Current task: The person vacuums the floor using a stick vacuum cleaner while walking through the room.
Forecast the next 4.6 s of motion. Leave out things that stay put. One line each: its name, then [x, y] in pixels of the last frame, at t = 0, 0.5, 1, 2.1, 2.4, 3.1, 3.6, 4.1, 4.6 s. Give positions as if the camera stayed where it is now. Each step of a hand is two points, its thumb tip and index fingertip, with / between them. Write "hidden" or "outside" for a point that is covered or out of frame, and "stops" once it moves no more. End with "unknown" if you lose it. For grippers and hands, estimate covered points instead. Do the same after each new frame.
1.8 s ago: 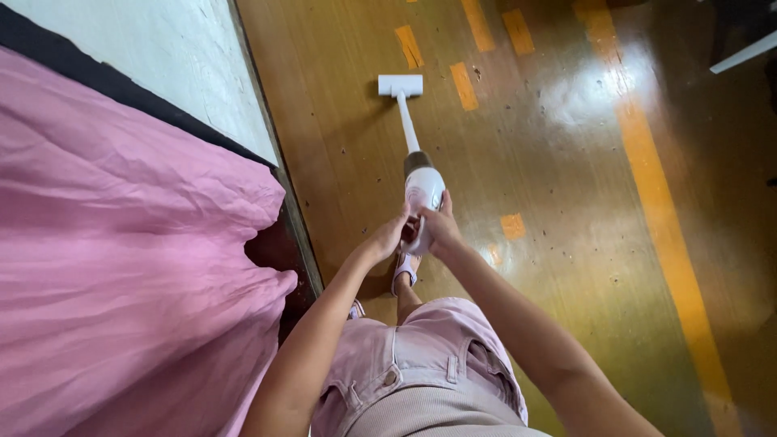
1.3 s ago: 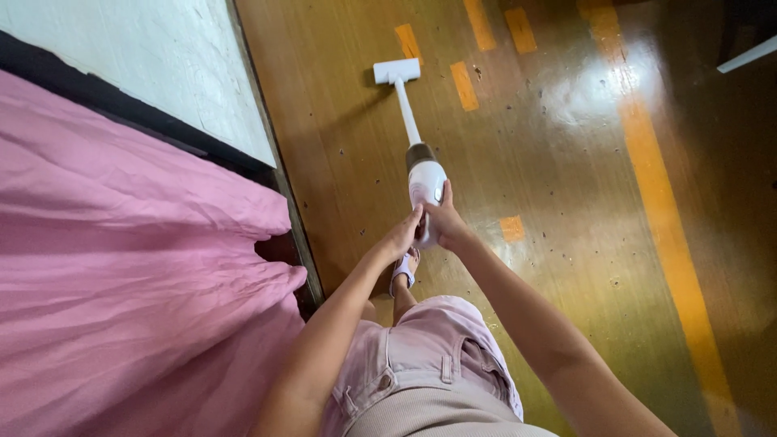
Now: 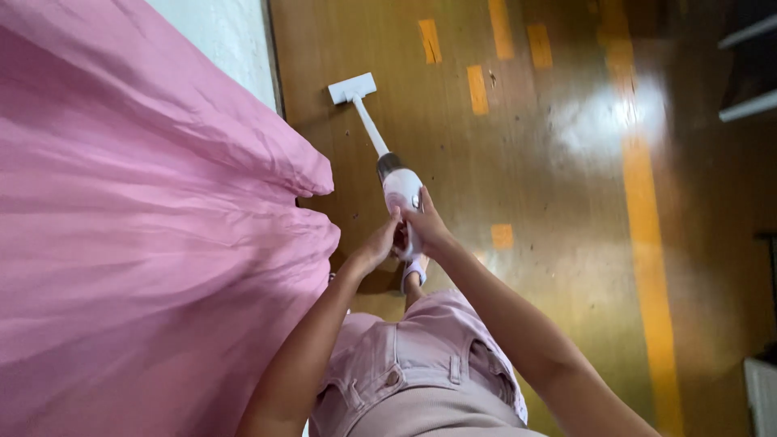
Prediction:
white stick vacuum cleaner: [393, 171] [405, 164] [427, 174] [424, 122] [424, 113] [429, 125] [404, 193] [375, 179] [363, 119]
left hand: [395, 208]/[409, 237] [416, 206]/[432, 226] [432, 206]/[435, 234] [420, 160]/[420, 187] [430, 159]/[428, 168] [438, 161]/[439, 164] [414, 217]/[422, 255] [390, 208]/[391, 240] [365, 150]/[379, 177]
right hand: [402, 212]/[424, 190] [420, 203]/[436, 178] [433, 212]/[457, 198] [424, 153]/[449, 141] [428, 146]/[449, 134] [439, 157]/[458, 143] [417, 234]/[442, 214] [387, 215]/[407, 197] [373, 149]/[391, 134]

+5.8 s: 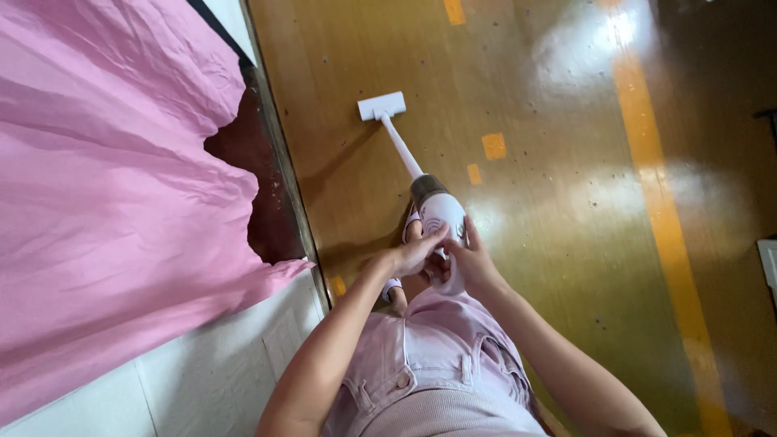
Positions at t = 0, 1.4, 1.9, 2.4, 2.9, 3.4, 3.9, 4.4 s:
white stick vacuum cleaner: [430, 195] [409, 110] [444, 149] [489, 145] [506, 98] [498, 86] [495, 143] [496, 148]
left hand: [443, 225]/[438, 240] [423, 149]/[436, 180] [453, 184]/[450, 220] [495, 172]/[481, 204] [503, 141]/[501, 150] [506, 130]/[502, 140] [505, 173]/[498, 204] [509, 172]/[497, 212]
right hand: [448, 241]/[468, 216] [427, 142]/[441, 120] [452, 194]/[472, 179] [490, 183]/[511, 178] [506, 134]/[526, 123] [503, 121]/[520, 109] [507, 180]/[521, 174] [503, 189]/[518, 182]

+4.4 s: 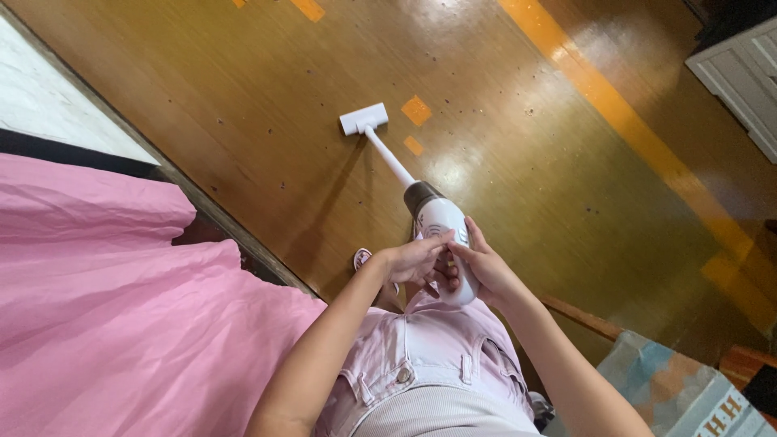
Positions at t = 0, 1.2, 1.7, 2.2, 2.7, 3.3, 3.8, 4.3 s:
white stick vacuum cleaner: [426, 202] [403, 122] [454, 199] [462, 248] [383, 197] [393, 198] [429, 227] [401, 234]
left hand: [450, 228]/[461, 262] [430, 157]/[445, 169] [488, 221]/[513, 244] [510, 282]/[523, 311] [418, 235]/[426, 238] [423, 221]/[436, 238] [461, 245]/[465, 289] [426, 258]/[434, 290]
right hand: [453, 245]/[467, 219] [430, 152]/[439, 126] [499, 220]/[499, 189] [510, 270]/[507, 239] [412, 221]/[418, 190] [427, 228]/[428, 192] [458, 255]/[472, 225] [427, 267]/[439, 236]

